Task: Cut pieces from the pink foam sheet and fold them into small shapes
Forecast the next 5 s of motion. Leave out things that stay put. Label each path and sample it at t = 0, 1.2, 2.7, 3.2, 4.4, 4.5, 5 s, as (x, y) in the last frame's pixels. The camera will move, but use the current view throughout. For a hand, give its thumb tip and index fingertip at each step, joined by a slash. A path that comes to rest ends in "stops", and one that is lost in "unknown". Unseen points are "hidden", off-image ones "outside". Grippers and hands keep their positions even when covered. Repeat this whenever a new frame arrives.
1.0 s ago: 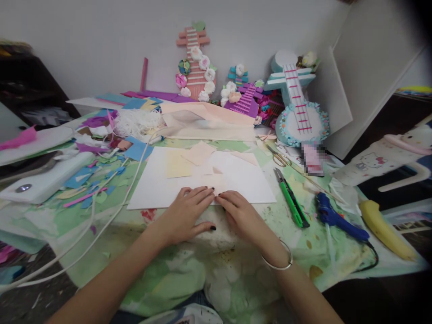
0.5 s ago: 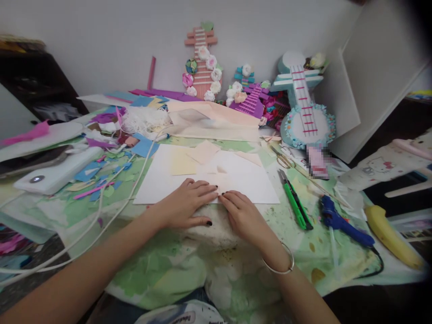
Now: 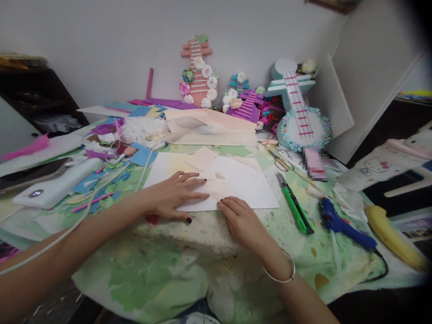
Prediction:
left hand: (191, 220)/(210, 197) (196, 204)/(207, 193) (211, 197)/(208, 193) (203, 188)/(205, 190) (202, 186)/(201, 188) stops
right hand: (229, 216)/(216, 206) (230, 214)/(219, 208) (229, 187)/(225, 187) (229, 191)/(225, 191) (226, 188)/(226, 190) stops

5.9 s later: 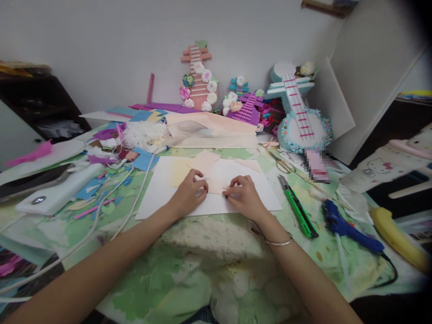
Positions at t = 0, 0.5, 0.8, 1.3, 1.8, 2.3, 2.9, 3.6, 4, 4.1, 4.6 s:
left hand: (204, 190)/(207, 191) (203, 198)/(212, 194) (201, 194)/(206, 191) (207, 201)/(214, 196) (208, 203)/(213, 195) (207, 203)/(214, 194) (206, 209)/(216, 195) (206, 211)/(212, 199) (204, 214)/(212, 196) (205, 215)/(215, 196) (208, 214)/(216, 198)
right hand: (229, 196)/(221, 195) (229, 198)/(220, 200) (231, 198)/(222, 199) (232, 198)/(223, 199) (232, 198)/(225, 202) (230, 199)/(223, 200) (227, 201)/(221, 200) (231, 200)/(225, 202) (234, 202)/(230, 205) (233, 202)/(229, 203) (229, 201)/(222, 202)

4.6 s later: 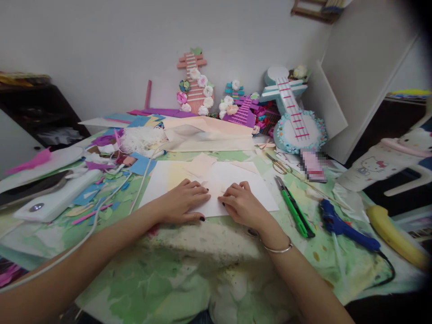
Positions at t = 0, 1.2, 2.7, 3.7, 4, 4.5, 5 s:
left hand: (204, 216)/(213, 200) (217, 216)/(223, 206) (219, 194)/(216, 184) (209, 194)/(210, 193) (209, 190)/(210, 192) (214, 199)/(214, 194) (211, 189)/(212, 193)
right hand: (225, 203)/(219, 204) (228, 197)/(221, 188) (230, 193)/(225, 195) (241, 193)/(237, 190) (240, 192)/(231, 190) (235, 190)/(233, 189) (234, 190)/(232, 189)

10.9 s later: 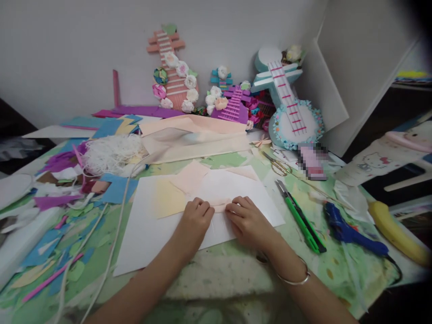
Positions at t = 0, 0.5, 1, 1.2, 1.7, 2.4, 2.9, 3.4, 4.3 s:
small pink foam piece: (219, 206) (218, 207) (218, 208) (218, 208) (216, 208) (216, 208) (217, 208) (220, 211) (217, 195)
left hand: (210, 214)/(211, 217) (206, 227)/(216, 215) (208, 227)/(213, 218) (207, 227)/(211, 219) (207, 227)/(215, 216) (206, 228)/(208, 217) (206, 228)/(207, 220) (206, 211)/(204, 209) (216, 195)/(212, 195)
right hand: (232, 218)/(228, 223) (231, 220)/(224, 217) (231, 222)/(227, 220) (234, 220)/(231, 222) (233, 223)/(221, 216) (232, 223)/(218, 215) (236, 222)/(229, 219) (240, 205)/(233, 202) (223, 195)/(224, 195)

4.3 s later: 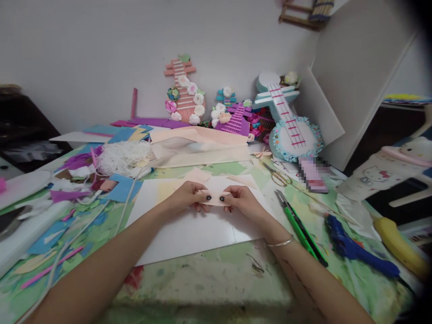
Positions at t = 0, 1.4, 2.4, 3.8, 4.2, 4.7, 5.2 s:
small pink foam piece: (215, 198) (218, 196) (217, 198) (207, 211) (207, 214) stops
right hand: (220, 198)/(222, 199) (228, 194)/(224, 188) (227, 195)/(224, 182) (218, 201)/(220, 197) stops

